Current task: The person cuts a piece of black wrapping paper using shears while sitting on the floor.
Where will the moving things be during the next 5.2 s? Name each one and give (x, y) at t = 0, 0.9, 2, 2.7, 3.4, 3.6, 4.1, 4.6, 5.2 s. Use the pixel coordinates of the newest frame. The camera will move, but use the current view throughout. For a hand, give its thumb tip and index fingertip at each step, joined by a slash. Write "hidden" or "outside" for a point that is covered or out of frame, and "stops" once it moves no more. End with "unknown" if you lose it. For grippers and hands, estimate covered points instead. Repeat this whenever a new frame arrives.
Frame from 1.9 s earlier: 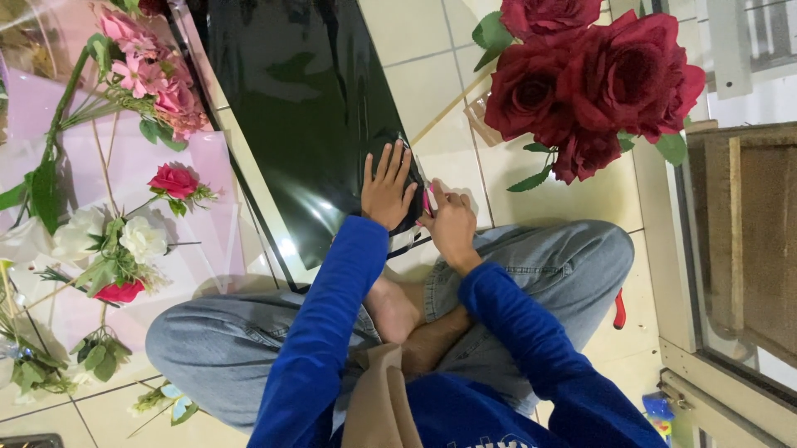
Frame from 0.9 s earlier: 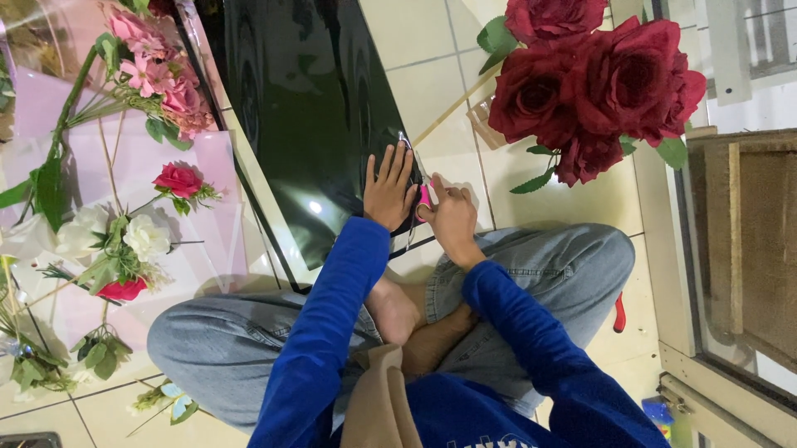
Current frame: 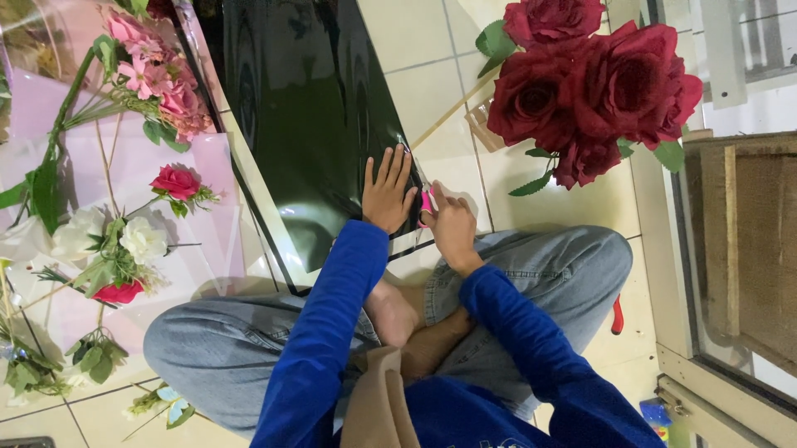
pink-handled scissors: (425, 197) (424, 193) (420, 186) (420, 183) (420, 180) (419, 179) (417, 175) (415, 178) (418, 191)
left hand: (416, 186)/(411, 153) (417, 186)/(412, 153) (414, 171)/(407, 137) (409, 154)/(404, 123) (410, 156)/(402, 121) (410, 157)/(402, 122) (410, 157)/(403, 122) (409, 163)/(402, 129) (413, 179)/(405, 142)
right hand: (425, 214)/(436, 185) (424, 210)/(434, 182) (419, 201)/(431, 174) (420, 199)/(432, 173) (419, 198)/(431, 170) (419, 195)/(431, 169) (413, 190)/(427, 162) (414, 193)/(427, 166) (417, 206)/(430, 178)

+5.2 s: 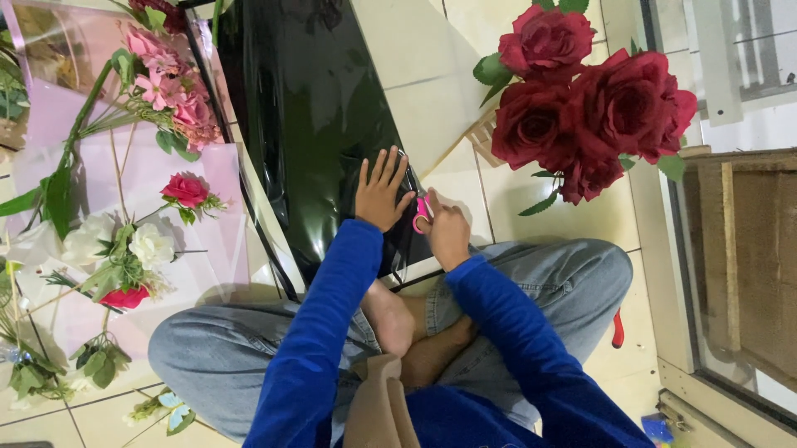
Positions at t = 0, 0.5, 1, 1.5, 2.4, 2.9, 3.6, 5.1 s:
pink-handled scissors: (420, 203) (421, 199) (420, 196) (420, 198) (431, 213) (431, 226) (448, 235) (437, 213)
left hand: (415, 191)/(408, 155) (416, 191)/(408, 155) (405, 171)/(407, 141) (408, 165)/(405, 134) (435, 238)/(410, 210) (400, 248)/(399, 229) (377, 233)/(378, 227) (383, 260)/(374, 245)
right hand: (418, 218)/(432, 191) (420, 215)/(431, 187) (420, 211)/(430, 185) (419, 212)/(432, 185) (433, 233)/(441, 202) (435, 247)/(441, 218) (443, 244)/(438, 237) (421, 230)/(425, 214)

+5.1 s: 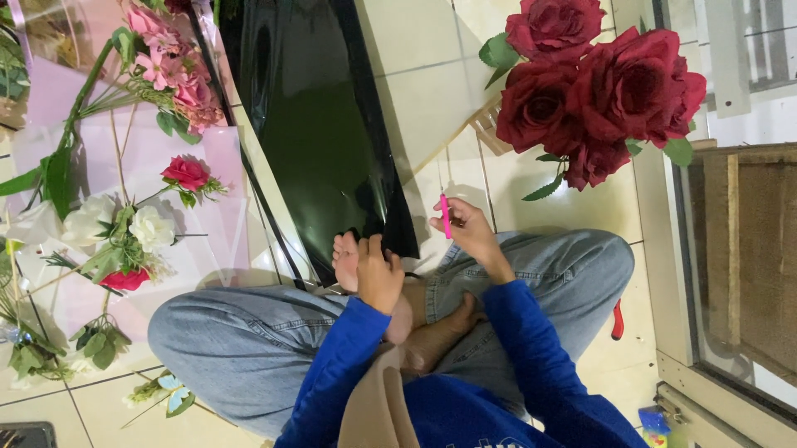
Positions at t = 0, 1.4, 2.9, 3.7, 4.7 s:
pink-handled scissors: (445, 205) (464, 192) (432, 182) stops
left hand: (389, 252)/(380, 237) (401, 242)/(400, 234) (415, 153)/(412, 123) stops
right hand: (429, 222)/(433, 207) (456, 198)/(448, 193) (435, 192)/(442, 160) (436, 192)/(441, 164) (443, 192)/(445, 164)

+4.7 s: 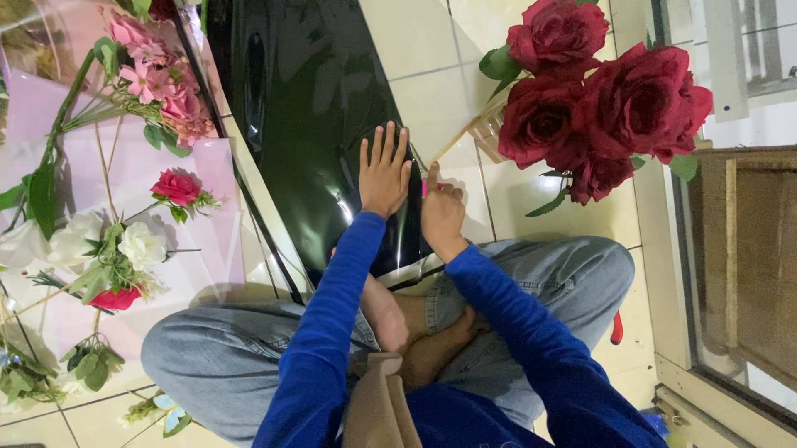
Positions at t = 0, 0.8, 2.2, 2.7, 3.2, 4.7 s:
pink-handled scissors: (425, 185) (426, 187) (459, 215) (447, 214) (438, 188) (430, 120)
black wrapping paper sheet: (314, 129) (313, 132) (317, 131) (316, 130) (319, 126) (302, 106)
left hand: (409, 161)/(406, 129) (414, 161)/(409, 130) (398, 174)/(399, 169) (393, 173)/(401, 170) (352, 220)/(327, 199) unknown
right hand: (436, 195)/(437, 167) (442, 193)/(437, 167) (443, 227)/(450, 207) (428, 223)/(436, 211) (420, 195)/(428, 185) (404, 129)/(419, 111)

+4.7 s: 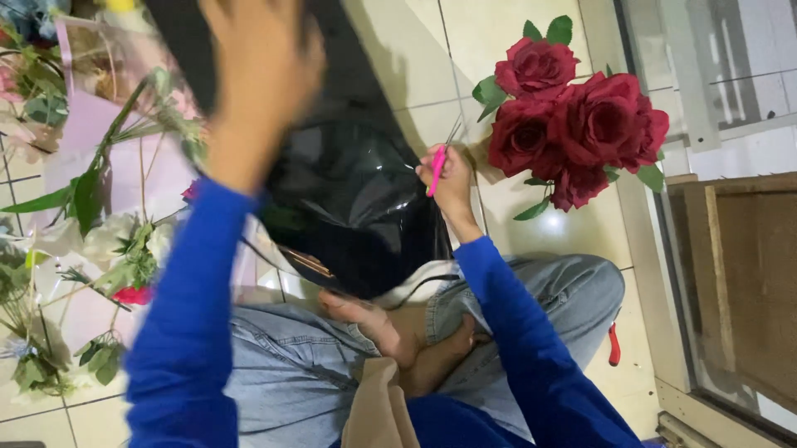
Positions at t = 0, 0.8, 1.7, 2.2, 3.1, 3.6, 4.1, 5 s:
pink-handled scissors: (440, 158) (429, 152) (456, 254) (460, 247) (449, 257) (442, 253) (439, 251) (453, 259)
black wrapping paper sheet: (326, 143) (318, 127) (328, 141) (331, 143) stops
right hand: (416, 165)/(430, 150) (409, 160)/(421, 146) (454, 275)/(467, 245) (456, 268)/(472, 239) (445, 277)/(462, 244) (438, 270)/(454, 238) (435, 268)/(451, 237) (450, 278)/(465, 248)

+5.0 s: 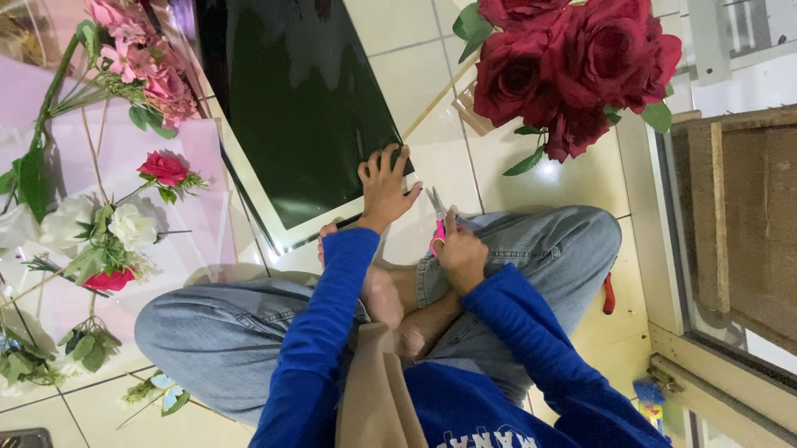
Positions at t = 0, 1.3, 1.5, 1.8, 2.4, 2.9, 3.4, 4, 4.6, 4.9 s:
pink-handled scissors: (441, 223) (441, 216) (439, 212) (434, 201) (414, 178) (421, 191) (422, 201) (447, 222) stops
left hand: (421, 184)/(406, 148) (416, 173)/(407, 148) (415, 174)/(406, 148) (419, 183)/(405, 148) (405, 191)/(403, 146) (417, 200)/(405, 146) (415, 190)/(405, 146) (419, 199)/(405, 145) stops
right hand: (438, 243)/(453, 211) (438, 237)/(453, 209) (434, 234)/(449, 208) (422, 213)/(430, 192) (412, 195)/(412, 175) (419, 209)/(420, 192) (423, 218)/(425, 196) (448, 241)/(460, 213) stops

